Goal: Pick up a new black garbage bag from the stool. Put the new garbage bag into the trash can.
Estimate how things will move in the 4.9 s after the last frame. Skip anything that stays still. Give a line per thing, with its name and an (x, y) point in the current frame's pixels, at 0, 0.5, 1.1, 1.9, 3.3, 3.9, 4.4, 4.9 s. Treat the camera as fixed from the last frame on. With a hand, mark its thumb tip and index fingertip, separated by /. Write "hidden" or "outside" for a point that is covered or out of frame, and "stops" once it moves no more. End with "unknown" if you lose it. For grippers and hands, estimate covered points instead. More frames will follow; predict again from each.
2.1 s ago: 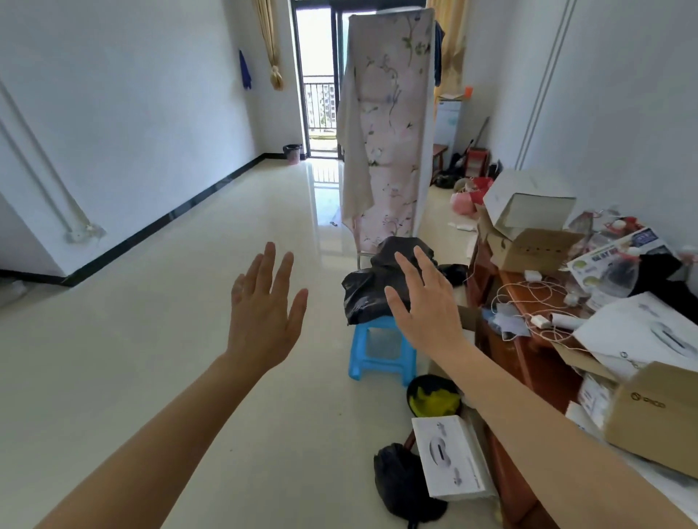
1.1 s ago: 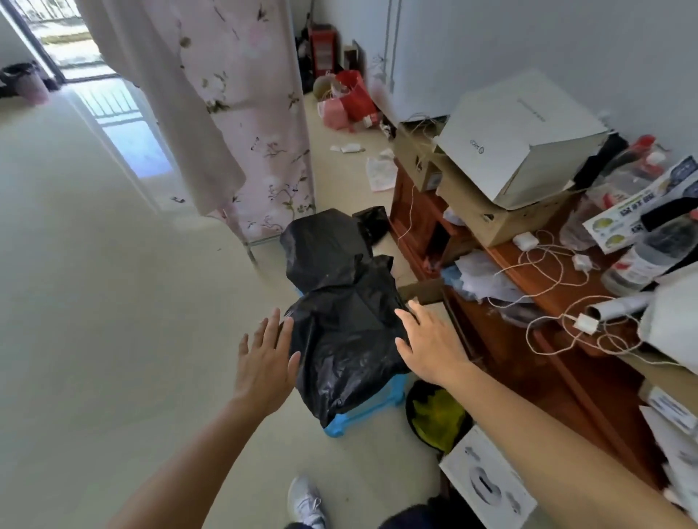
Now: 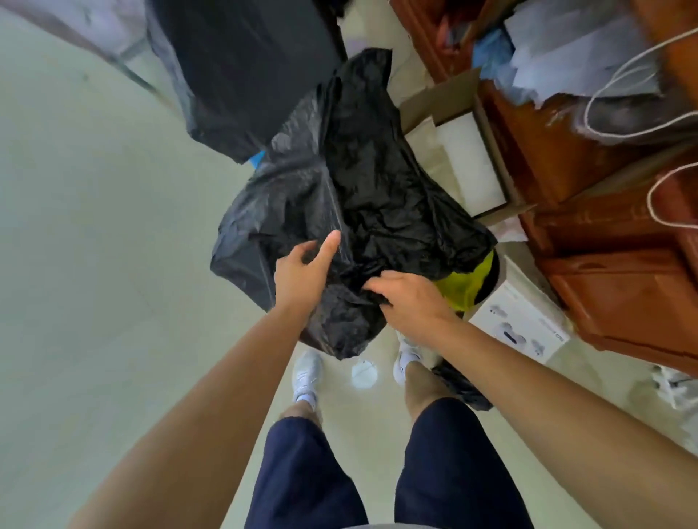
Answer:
black garbage bag: (344, 213) (323, 259) hidden outside outside outside outside outside
left hand: (337, 232)/(322, 244) (251, 273)/(252, 273) outside outside outside outside outside outside
right hand: (381, 300)/(361, 287) (306, 400)/(330, 359) outside outside outside outside outside outside

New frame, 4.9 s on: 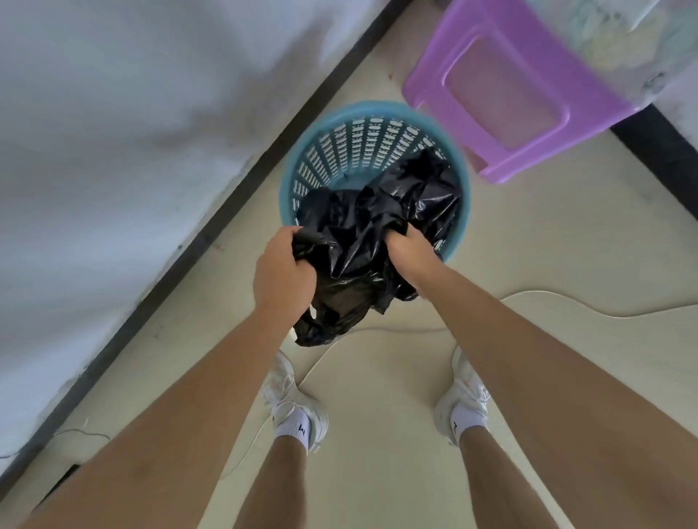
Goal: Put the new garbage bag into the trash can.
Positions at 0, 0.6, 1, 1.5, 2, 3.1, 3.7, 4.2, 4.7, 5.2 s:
black garbage bag: (365, 245) (370, 227) (371, 247) (373, 197) (378, 171) (377, 171) (378, 159) (377, 173) (379, 156) (377, 137)
left hand: (294, 266)/(315, 238) (249, 180)/(240, 170) (330, 211)/(315, 229) (329, 123)/(311, 127) (285, 130)/(284, 146) (333, 168)/(344, 146) (311, 181)/(314, 173) (310, 213)/(319, 209) (307, 200)/(315, 195) (336, 215)/(327, 197)
right hand: (380, 223)/(371, 227) (465, 200)/(472, 172) (431, 244)/(428, 222) (434, 164)/(438, 163) (439, 120)/(454, 136) (405, 201)/(395, 174) (413, 200)/(417, 185) (451, 211)/(448, 216) (397, 229)/(409, 231) (451, 195)/(445, 189)

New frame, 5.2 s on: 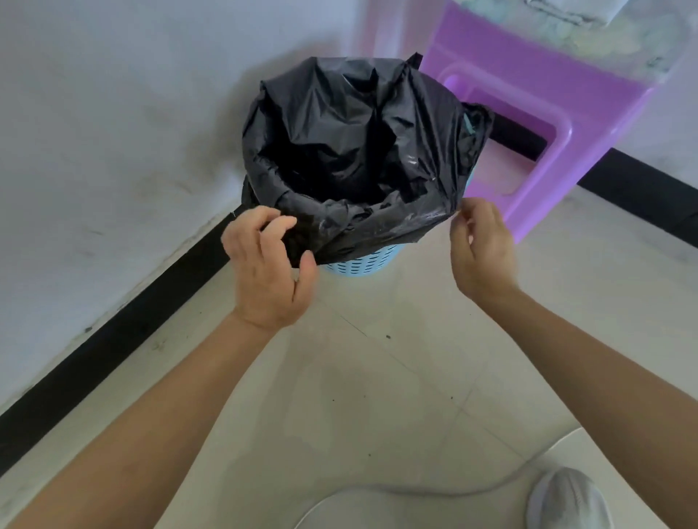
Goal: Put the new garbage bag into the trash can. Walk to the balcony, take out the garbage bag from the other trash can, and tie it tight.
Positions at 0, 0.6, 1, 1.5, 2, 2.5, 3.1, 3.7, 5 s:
black garbage bag: (354, 158) (346, 151) (340, 153) (347, 169) (352, 197) (356, 177) (359, 167) (359, 167) hidden
left hand: (307, 246)/(291, 217) (321, 222)/(313, 214) (387, 219)/(354, 219) (398, 255)/(361, 245) (255, 161)/(259, 136) (270, 199)/(272, 145) (301, 186)/(300, 156) unknown
right hand: (458, 217)/(448, 215) (495, 159)/(469, 187) (435, 196)/(428, 219) (440, 170)/(446, 122) (341, 216)/(327, 182) (421, 212)/(414, 220) (418, 183)/(408, 154) unknown

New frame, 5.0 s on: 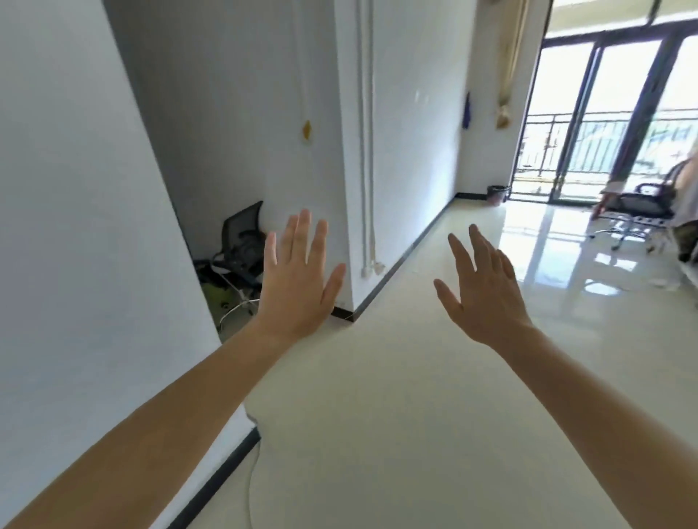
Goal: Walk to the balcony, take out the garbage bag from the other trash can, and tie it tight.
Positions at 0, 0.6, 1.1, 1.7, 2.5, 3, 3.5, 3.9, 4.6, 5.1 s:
left hand: (339, 265)/(318, 226) (498, 191)/(486, 168) (521, 151)/(514, 135) (526, 138)/(520, 128) (531, 133)/(528, 127) (515, 129)/(511, 124) (520, 124)/(517, 120) (516, 126)/(513, 123) (506, 136)/(503, 134) (500, 149)/(496, 149)
right hand: (441, 282)/(459, 240) (562, 212)/(580, 183) (562, 171)/(574, 151) (559, 146)/(570, 132) (553, 136)/(560, 129) (535, 130)/(540, 123) (536, 127)/(541, 120) (529, 128)/(533, 123) (519, 137)/(522, 136) (511, 151)/(512, 151)

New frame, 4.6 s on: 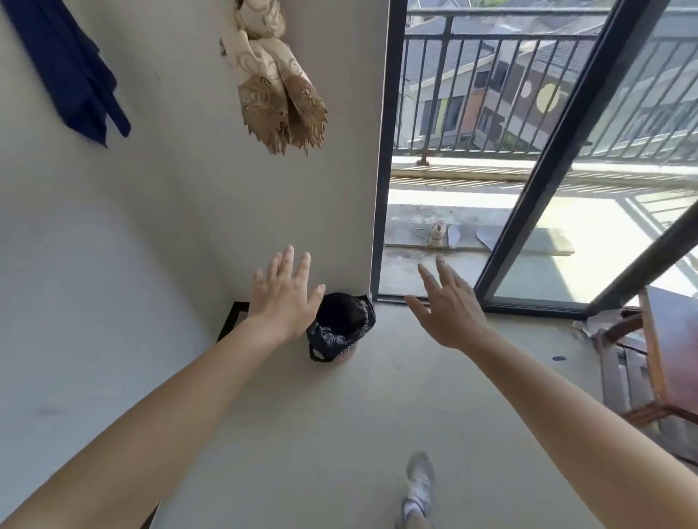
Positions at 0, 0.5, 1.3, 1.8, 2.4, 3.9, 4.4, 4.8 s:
left hand: (319, 283)/(302, 251) (318, 245)/(304, 237) (300, 341)/(308, 349) (308, 315)/(306, 316) (323, 301)/(314, 289) (309, 293)/(318, 301) (305, 296)/(313, 303) (342, 311)/(340, 303)
right hand: (409, 295)/(424, 263) (368, 252)/(374, 239) (376, 315)/(375, 322) (353, 318)/(356, 319) (360, 310)/(365, 319) (355, 304)/(359, 311) (370, 296)/(370, 304) (343, 314)/(346, 317)

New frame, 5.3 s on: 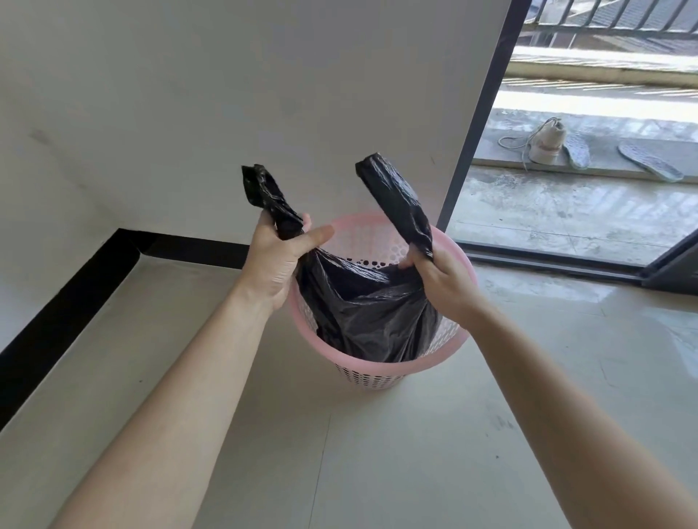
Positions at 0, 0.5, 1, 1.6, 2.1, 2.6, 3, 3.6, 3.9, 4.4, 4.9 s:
black garbage bag: (369, 305) (372, 311) (373, 319) (370, 320) (372, 312) (366, 314) (371, 315) (370, 317) (369, 309) (375, 304) (372, 310)
left hand: (332, 233)/(305, 210) (289, 202)/(301, 229) (368, 255)/(341, 272) (342, 233)/(337, 255) (335, 239)/(350, 247) (328, 252)/(339, 255) (340, 256)/(340, 259) (323, 246)/(333, 242) (327, 237)/(348, 239) (260, 243)/(269, 252) (314, 215)/(329, 224)
right hand: (415, 248)/(406, 271) (414, 252)/(414, 279) (377, 280)/(391, 287) (372, 278)/(373, 282) (401, 244)/(395, 242) (370, 281)/(370, 260) (373, 274)/(369, 273) (381, 252)/(369, 253) (421, 234)/(394, 231) (513, 254)/(508, 254) (423, 227)/(431, 203)

